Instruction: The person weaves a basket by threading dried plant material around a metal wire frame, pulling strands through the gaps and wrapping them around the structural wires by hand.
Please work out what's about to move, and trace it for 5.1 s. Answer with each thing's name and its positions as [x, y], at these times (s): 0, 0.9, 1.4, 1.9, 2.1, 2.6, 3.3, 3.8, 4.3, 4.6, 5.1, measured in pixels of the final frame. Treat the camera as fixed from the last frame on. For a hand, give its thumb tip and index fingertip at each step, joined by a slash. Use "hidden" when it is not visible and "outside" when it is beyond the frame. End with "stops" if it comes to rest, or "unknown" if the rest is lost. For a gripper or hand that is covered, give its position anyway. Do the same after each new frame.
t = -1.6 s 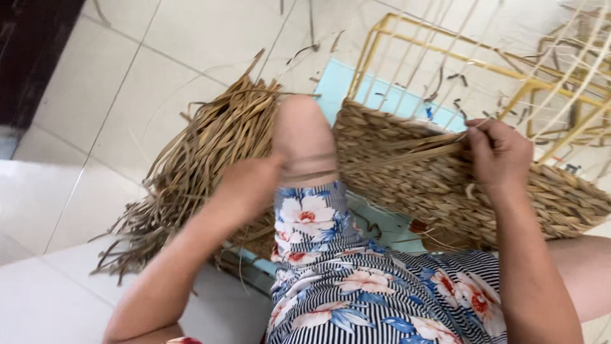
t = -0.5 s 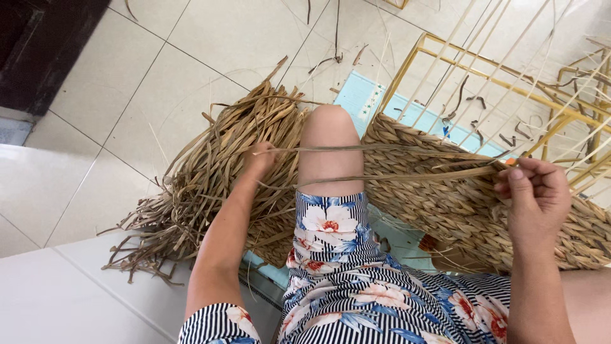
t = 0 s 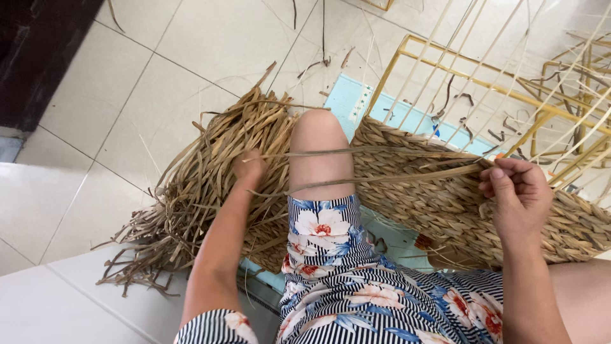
woven basket on yellow wire frame: [477, 172] [510, 180] [496, 184] [499, 187] [497, 189] [498, 186] [495, 189] [497, 187] [490, 190] [500, 193] [498, 188]
dried weaving strands: [401, 166] [375, 165] [362, 163] [363, 165] [357, 167] [428, 159] [439, 134] [412, 170] [387, 147] [419, 121] [430, 157]
left hand: [257, 158]/[256, 157] [444, 184]/[459, 157] [457, 168]/[456, 160] [458, 172]/[463, 166] [445, 174]/[448, 166] [442, 146]/[443, 140] [469, 166]/[466, 168] [416, 150]/[405, 148] [415, 148]/[417, 145] [422, 160]/[424, 156] [356, 265]/[361, 256]
right hand: [497, 171]/[498, 168] [483, 172]/[480, 167] [481, 177]/[487, 171] [482, 161]/[490, 156] [477, 160]/[487, 156] [456, 160]/[462, 158] [458, 165]/[458, 155] [461, 154]/[460, 148] [464, 155]/[472, 155] [438, 156]/[445, 153] [447, 151]/[454, 151]

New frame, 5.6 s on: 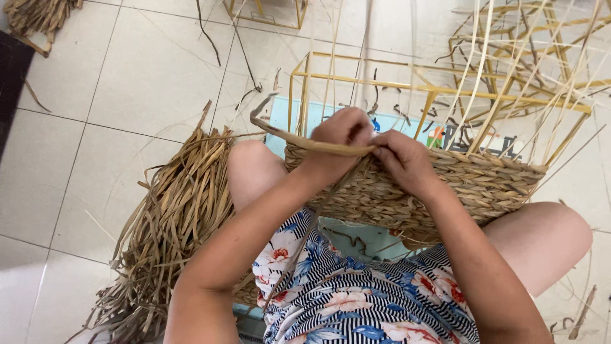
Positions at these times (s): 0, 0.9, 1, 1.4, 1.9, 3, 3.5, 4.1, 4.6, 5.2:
dried weaving strands: [334, 153] [318, 150] [316, 150] [315, 148] [311, 148] [312, 125] [314, 163] [336, 144] [315, 156] [299, 149]
left hand: [364, 133]/[361, 131] [338, 156]/[331, 147] [357, 163]/[337, 149] [340, 167]/[340, 154] [344, 167]/[343, 158] [323, 149]/[320, 147] [331, 173]/[339, 160] [332, 159]/[337, 139] [329, 181]/[319, 172] [261, 146]/[259, 140]
right hand: [375, 150]/[373, 143] [363, 135]/[360, 131] [364, 134]/[361, 131] [363, 132]/[362, 130] [362, 135]/[361, 132] [349, 141]/[352, 135] [354, 146]/[356, 141] [347, 149]/[344, 141] [347, 135]/[343, 127] [333, 146]/[336, 140]

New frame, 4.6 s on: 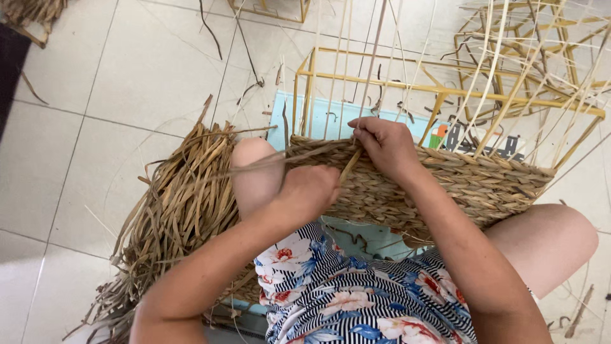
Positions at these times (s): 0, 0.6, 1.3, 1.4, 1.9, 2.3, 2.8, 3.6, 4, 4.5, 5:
woven basket on yellow wire frame: [425, 161] [428, 160] [430, 164] [430, 162] [432, 161] [429, 160] [425, 166] [427, 162] [429, 162] [404, 156] [397, 162]
dried weaving strands: [325, 153] [309, 146] [329, 101] [307, 107] [312, 164] [316, 152] [315, 142] [320, 128] [334, 155] [316, 151] [301, 146]
left hand: [337, 178]/[327, 169] [272, 141]/[270, 135] [330, 122]/[335, 132] [341, 141]/[356, 142] [276, 108]/[265, 77] [303, 146]/[301, 141] [307, 137]/[308, 138] [306, 227]/[310, 219] [332, 124]/[329, 128] [302, 138]/[304, 135] [237, 184]/[236, 183]
right hand: [357, 132]/[354, 124] [343, 143]/[346, 138] [353, 138]/[357, 131] [345, 136]/[350, 129] [342, 139]/[344, 137] [348, 130]/[345, 126] [343, 130]/[351, 127] [333, 134]/[338, 129] [345, 141]/[342, 134] [331, 137]/[328, 132] [355, 119]/[357, 110]

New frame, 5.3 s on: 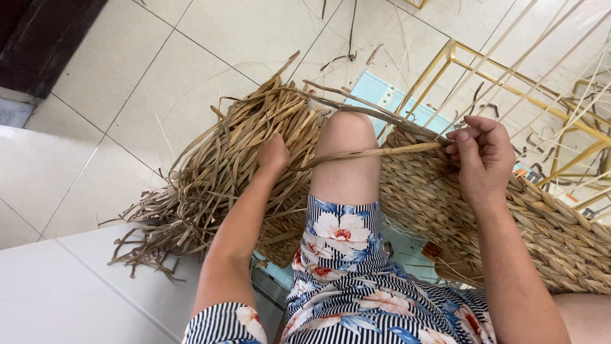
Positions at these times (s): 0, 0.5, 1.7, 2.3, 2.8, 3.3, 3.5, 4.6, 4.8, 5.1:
woven basket on yellow wire frame: [492, 186] [500, 190] [519, 200] [525, 203] [527, 203] [525, 207] [525, 208] [534, 212] [528, 212] [527, 211]
dried weaving strands: [387, 134] [381, 131] [365, 117] [356, 119] [391, 130] [398, 146] [345, 147] [389, 132] [374, 132] [397, 142]
dried plant strand: hidden [337, 112] [467, 209] [353, 132] [417, 91] [388, 123] [414, 89] [350, 112] [378, 81] [452, 51]
left hand: [279, 151]/[279, 148] [294, 133]/[299, 125] [424, 143]/[420, 138] [404, 130]/[407, 127] [387, 105]/[388, 92] [432, 109]/[423, 115] [412, 125]/[422, 133] [374, 115]/[373, 113] [334, 54]/[330, 37] [423, 111]/[432, 93]
right hand: [463, 132]/[467, 121] [439, 128]/[441, 101] [434, 161]/[437, 155] [436, 138]/[438, 138] [419, 134]/[423, 130] [435, 145]/[438, 139] [430, 135]/[435, 129] [406, 137]/[414, 129] [408, 134]/[415, 132] [419, 127]/[427, 123]

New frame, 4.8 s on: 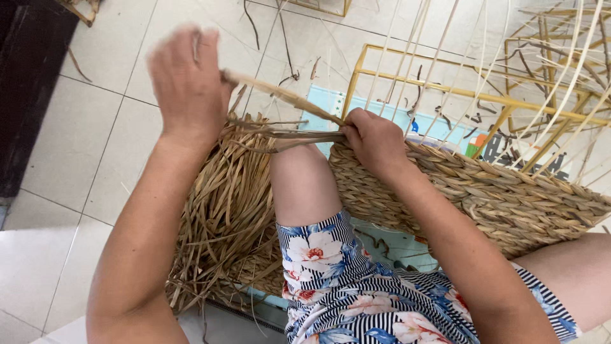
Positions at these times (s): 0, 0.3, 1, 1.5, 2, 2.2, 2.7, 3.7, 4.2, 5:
woven basket on yellow wire frame: [463, 170] [460, 169] [466, 168] [465, 167] [405, 156] [390, 159] [400, 152] [398, 165] [421, 152] [412, 153]
dried weaving strands: [305, 137] [325, 141] [313, 139] [308, 140] [281, 140] [268, 131] [272, 130] [272, 130] [295, 127] [293, 130]
dried plant strand: [282, 94] [330, 51] [333, 90] [307, 110] [262, 113] [265, 103] stops
thin pale cane stick: hidden hidden hidden hidden hidden hidden hidden [374, 162] [441, 40] [345, 25]
left hand: [243, 79]/[232, 66] [344, 106]/[346, 88] [322, 98]/[325, 97] [280, 98]/[281, 96] [139, 145]/[137, 145] [233, 236]/[241, 232] [257, 238]/[258, 235] [333, 194]/[338, 192] [328, 129]/[316, 112] [333, 132]/[332, 132]
right hand: [344, 129]/[350, 126] [350, 120]/[355, 114] [348, 128]/[348, 125] [351, 126]/[350, 82] [355, 112]/[356, 82] [357, 110]/[354, 91] [356, 125]/[354, 114] [362, 174]/[364, 174] [412, 51]/[408, 54] [327, 68]/[336, 64]

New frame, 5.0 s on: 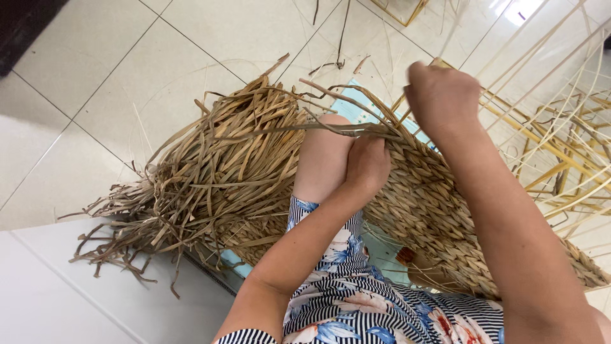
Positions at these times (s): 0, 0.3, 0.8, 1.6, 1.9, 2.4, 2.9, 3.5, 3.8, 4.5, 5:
woven basket on yellow wire frame: [463, 196] [467, 194] [468, 194] [478, 201] [482, 203] [480, 201] [479, 199] [493, 204] [508, 204] [527, 219] [522, 221]
dried weaving strands: [348, 129] [351, 132] [347, 123] [357, 118] [356, 153] [358, 149] [358, 153] [347, 185] [386, 184] [407, 177] [423, 170]
thin pale cane stick: [444, 48] [445, 50] [446, 51] [454, 40] [454, 40] [410, 64] [424, 53] [445, 54] [469, 54] [492, 54] [479, 50]
left hand: [384, 145]/[381, 145] [379, 149]/[380, 145] [385, 149]/[382, 138] [390, 121]/[393, 126] [392, 118]/[395, 123] [392, 116]/[393, 119] [392, 116]/[401, 121] [391, 120]/[399, 127] [397, 143]/[406, 131] [424, 142]/[423, 137] [423, 142]/[418, 136]
right hand: [411, 83]/[423, 83] [398, 104]/[401, 108] [388, 119]/[394, 121] [409, 169]/[403, 160] [428, 133]/[423, 125] [424, 121]/[419, 109] [424, 126]/[422, 115] [391, 165]/[399, 153] [401, 187]/[405, 153] [437, 160]/[437, 142] [525, 173]/[543, 165]

